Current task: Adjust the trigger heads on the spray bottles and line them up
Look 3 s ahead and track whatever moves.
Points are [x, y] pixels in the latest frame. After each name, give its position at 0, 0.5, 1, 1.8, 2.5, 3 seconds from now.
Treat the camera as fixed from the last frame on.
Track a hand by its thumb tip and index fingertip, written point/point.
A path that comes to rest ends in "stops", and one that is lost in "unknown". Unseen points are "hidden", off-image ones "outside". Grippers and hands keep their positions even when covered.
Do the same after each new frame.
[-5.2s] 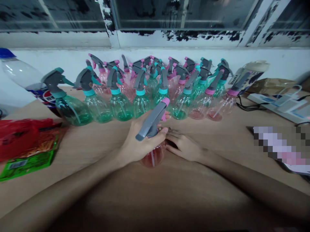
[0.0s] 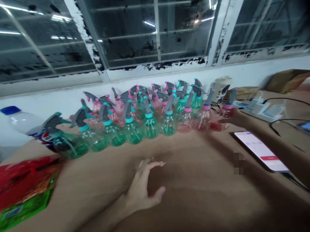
green spray bottle with grey trigger head: [66, 141] [66, 141] [65, 150] [136, 184] [163, 165] [157, 163]
left hand: [159, 187]/[160, 166] [70, 156]/[60, 151] [72, 144]/[61, 141] [150, 191]/[134, 178] [171, 153]/[169, 135] [161, 152]/[166, 140]

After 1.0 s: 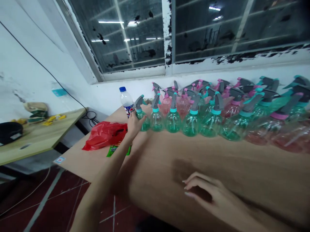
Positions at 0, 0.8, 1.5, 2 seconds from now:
green spray bottle with grey trigger head: [141, 119] [213, 162] [241, 159] [236, 154]
left hand: [145, 116]/[138, 112] [228, 173]/[203, 157] [256, 151]/[255, 132] [239, 145]/[247, 136]
right hand: [191, 194]/[188, 194] [219, 208]/[217, 154] [235, 186]/[227, 143] [233, 178]/[220, 146]

